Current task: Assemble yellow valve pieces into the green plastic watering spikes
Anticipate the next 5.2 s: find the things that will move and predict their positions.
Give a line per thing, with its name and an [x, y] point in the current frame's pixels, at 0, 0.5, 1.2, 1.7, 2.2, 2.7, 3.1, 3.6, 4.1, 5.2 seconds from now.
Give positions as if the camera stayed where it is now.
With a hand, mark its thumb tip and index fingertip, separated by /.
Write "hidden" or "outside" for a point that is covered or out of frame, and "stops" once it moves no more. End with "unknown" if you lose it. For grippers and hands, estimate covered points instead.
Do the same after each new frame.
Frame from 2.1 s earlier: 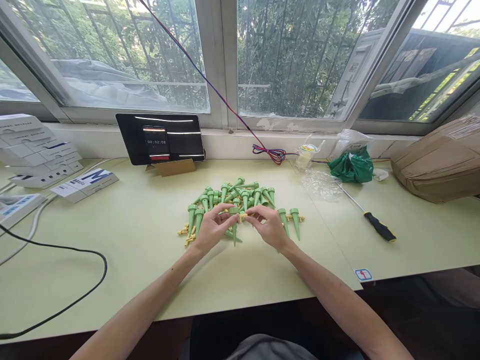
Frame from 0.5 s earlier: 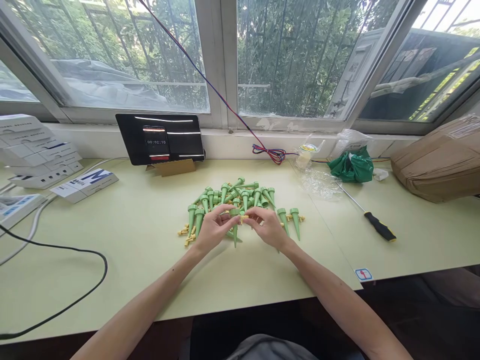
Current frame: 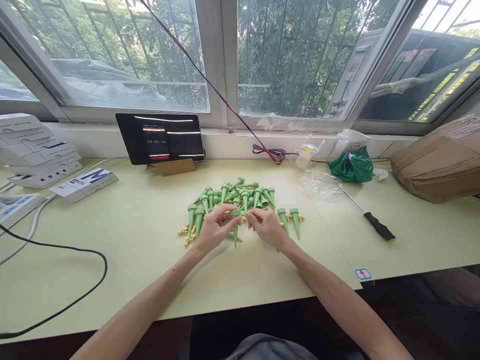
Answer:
right hand: [246, 214]/[247, 226] [245, 216]/[245, 222] [245, 217]/[248, 228] [242, 221]/[244, 218] [244, 219]/[244, 223] [244, 217]/[247, 224] [244, 217]/[250, 230] [246, 213]/[254, 231] [244, 217]/[248, 224] [253, 208]/[255, 219]

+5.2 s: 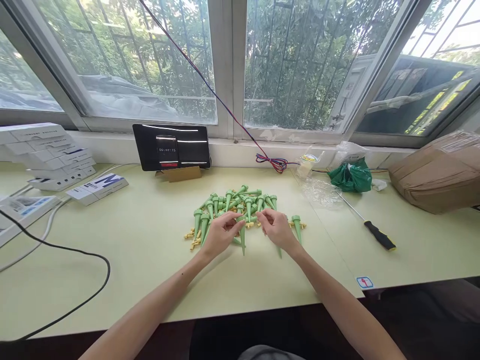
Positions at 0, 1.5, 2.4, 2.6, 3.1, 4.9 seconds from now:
green watering spike: [242, 233] [244, 235] [256, 232] stops
yellow valve piece: [251, 225] [252, 228] hidden hidden hidden [266, 234]
left hand: [244, 223]/[244, 219] [246, 225]/[247, 222] [250, 230]/[251, 231] [249, 228]/[250, 231] [248, 226]/[248, 232] [224, 221]/[222, 230]
right hand: [256, 214]/[259, 225] [246, 236]/[249, 221] [255, 237]/[253, 228] [257, 236]/[256, 230] [258, 236]/[256, 229] [234, 245]/[228, 237]

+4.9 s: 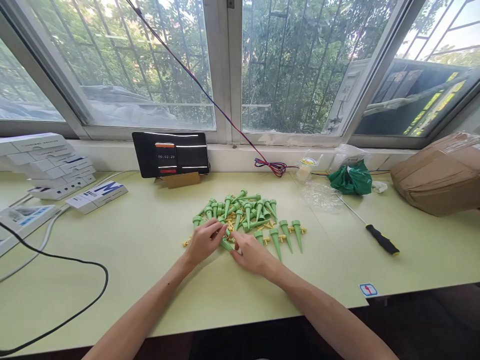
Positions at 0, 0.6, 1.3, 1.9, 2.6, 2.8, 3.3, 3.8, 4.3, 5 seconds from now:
green watering spike: [228, 246] [229, 246] [229, 235] [222, 235] stops
left hand: [225, 227]/[223, 236] [225, 224]/[220, 236] [220, 218]/[223, 222] [226, 221]/[228, 217] [227, 221]/[228, 220] stops
right hand: [235, 251]/[229, 243] [238, 258]/[229, 243] [233, 249]/[234, 237] [241, 238]/[238, 237] [239, 242]/[233, 235] [241, 240]/[234, 236] [239, 244]/[235, 243] [239, 244]/[236, 245] [231, 250]/[228, 247] [234, 248]/[233, 251]

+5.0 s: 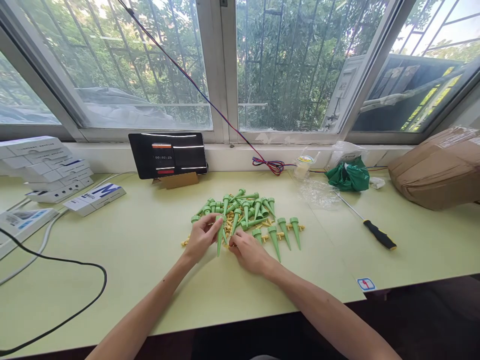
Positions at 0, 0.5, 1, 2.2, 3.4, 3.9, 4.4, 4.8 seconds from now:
yellow valve piece: [229, 247] [227, 248] [226, 246] [235, 234] [235, 230] stops
left hand: [224, 220]/[224, 220] [224, 220]/[224, 220] [220, 216]/[222, 217] [225, 222]/[229, 218] [231, 227]/[231, 220] [232, 228]/[231, 220] [231, 226]/[230, 220] [226, 222]/[228, 217]
right hand: [233, 247]/[232, 250] [233, 252]/[229, 256] [228, 250]/[224, 248] [236, 227]/[240, 231] [240, 224]/[234, 227] [240, 228]/[236, 227] [239, 230]/[236, 226] [241, 224]/[237, 223]

